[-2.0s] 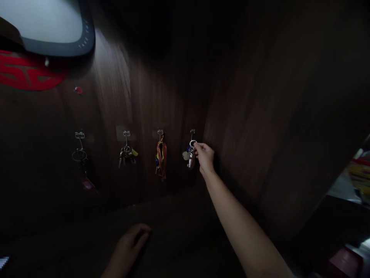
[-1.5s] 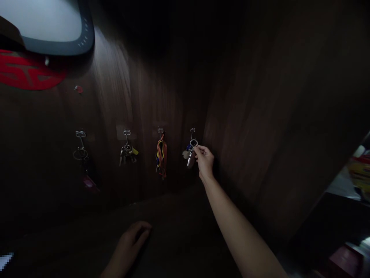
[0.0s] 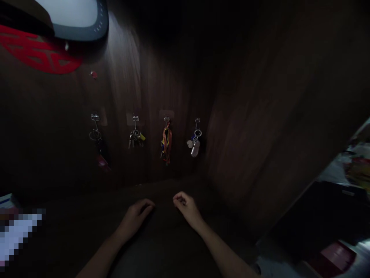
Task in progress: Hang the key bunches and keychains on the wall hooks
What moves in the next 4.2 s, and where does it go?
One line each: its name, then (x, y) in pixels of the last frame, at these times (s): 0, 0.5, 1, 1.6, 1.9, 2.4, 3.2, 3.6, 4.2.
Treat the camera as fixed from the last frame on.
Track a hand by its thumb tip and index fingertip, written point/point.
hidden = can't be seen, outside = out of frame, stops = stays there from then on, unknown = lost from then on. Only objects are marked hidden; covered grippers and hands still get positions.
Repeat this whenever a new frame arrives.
key ring with dark red tag: (99, 150) (99, 150) (99, 150) (99, 150) (99, 150) (99, 150) (91, 148) (74, 145) (76, 225)
left hand: (153, 205)/(156, 208) (153, 207)/(155, 213) (121, 238)/(130, 230) outside/(8, 207) outside/(18, 192) (73, 146)/(77, 135) (91, 136)/(99, 140) (76, 132)/(86, 139) (109, 154)/(110, 145)
right hand: (175, 199)/(174, 200) (169, 212)/(166, 215) (153, 223)/(147, 217) (125, 202)/(132, 177) (111, 202)/(120, 178) (99, 153)/(100, 139) (103, 129)/(90, 118) (105, 131)/(91, 121) (142, 141)/(140, 132)

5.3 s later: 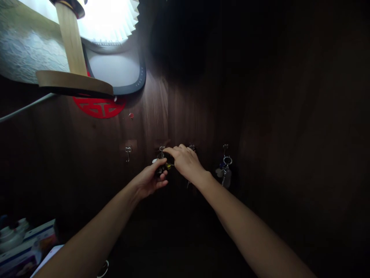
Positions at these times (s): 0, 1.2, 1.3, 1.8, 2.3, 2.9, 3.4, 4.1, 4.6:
key bunch with yellow tag: (162, 164) (161, 165) (159, 161) (157, 162) (154, 160) outside stops
key bunch with orange lanyard: (189, 172) (189, 172) (189, 172) (189, 172) (189, 172) (189, 172) (189, 172) (205, 174) (197, 158)
left hand: (167, 160)/(167, 166) (165, 164)/(164, 170) (164, 162)/(163, 167) (159, 163)/(159, 168) (157, 161)/(155, 166) (119, 248)/(117, 251) (152, 226)/(155, 222) (211, 167)/(208, 171) (211, 151)/(210, 156)
right hand: (173, 155)/(163, 152) (173, 155)/(163, 151) (173, 156)/(163, 151) (171, 158)/(162, 152) (168, 158)/(159, 151) (169, 162)/(158, 152) (193, 157)/(178, 149) (208, 155)/(197, 150) (208, 153)/(200, 155)

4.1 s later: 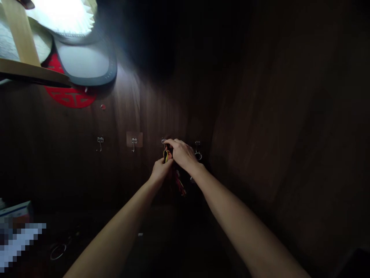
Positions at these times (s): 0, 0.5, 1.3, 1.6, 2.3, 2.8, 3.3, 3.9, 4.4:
key bunch with silver fob: (198, 158) (198, 158) (197, 164) (197, 160) (197, 159) (198, 163) (196, 154) (130, 255) (130, 255)
key bunch with orange lanyard: (173, 167) (161, 151) hidden hidden hidden hidden hidden (108, 248) (108, 248)
left hand: (175, 160)/(173, 163) (169, 144)/(169, 149) (207, 165)/(201, 160) (209, 158)/(209, 159) (207, 158)/(202, 158) (210, 157)/(209, 163) (207, 154)/(204, 156) (134, 217)/(134, 215) (91, 271)/(103, 252)
right hand: (172, 149)/(164, 143) (173, 147)/(167, 148) (207, 150)/(202, 150) (206, 149)/(201, 144) (207, 153)/(198, 144) (208, 154)/(198, 144) (206, 152)/(197, 146) (200, 165)/(192, 155) (130, 254)/(114, 252)

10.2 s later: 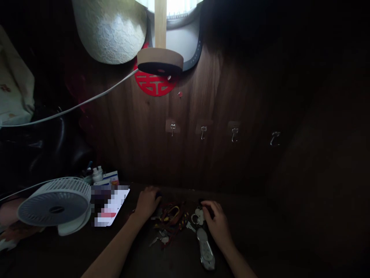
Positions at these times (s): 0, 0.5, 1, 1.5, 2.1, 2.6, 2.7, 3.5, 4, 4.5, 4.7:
key ring with dark red tag: (145, 209) (145, 209) (145, 209) (145, 209) (145, 209) (145, 209) (145, 209) (145, 209) (145, 209) (156, 207) (157, 215)
key bunch with orange lanyard: (174, 216) (174, 216) (174, 216) (174, 216) (174, 216) (174, 216) (174, 216) (174, 213) (184, 223) (188, 221) (189, 219)
small blue fob keychain: hidden hidden (168, 211) (194, 186) (207, 144) (203, 148) stops
left hand: (159, 197)/(161, 193) (160, 190)/(163, 193) (169, 201)/(170, 206) (174, 205)/(175, 206) (175, 205)/(175, 207) (174, 205)/(175, 207) (174, 205)/(175, 207) (148, 191)/(148, 187) (141, 194)/(141, 187) (159, 201)/(160, 199) (162, 199)/(163, 199)
right hand: (204, 207)/(201, 206) (206, 206)/(202, 206) (176, 214)/(173, 207) (193, 178)/(193, 181) (205, 135)/(205, 139) (203, 141)/(205, 141) (203, 141)/(205, 143) (185, 215)/(179, 207) (192, 214)/(194, 222) (200, 207)/(199, 214) (200, 205)/(198, 211)

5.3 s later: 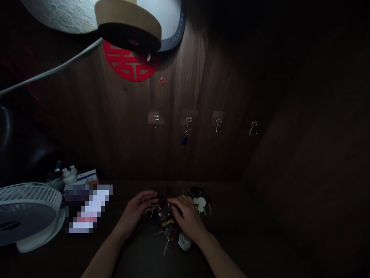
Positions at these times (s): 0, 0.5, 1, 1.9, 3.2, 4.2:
key bunch with orange lanyard: (166, 215) (164, 211) (164, 208) (166, 207) (179, 209) (179, 209)
left hand: (153, 200)/(154, 193) (155, 204)/(157, 194) (160, 210)/(161, 190) (165, 205)/(163, 193) (168, 213)/(171, 208) (165, 208)/(166, 199)
right hand: (173, 207)/(166, 203) (168, 211)/(162, 206) (166, 215)/(161, 203) (166, 208)/(165, 208) (190, 188)/(190, 190) (189, 184)/(188, 185)

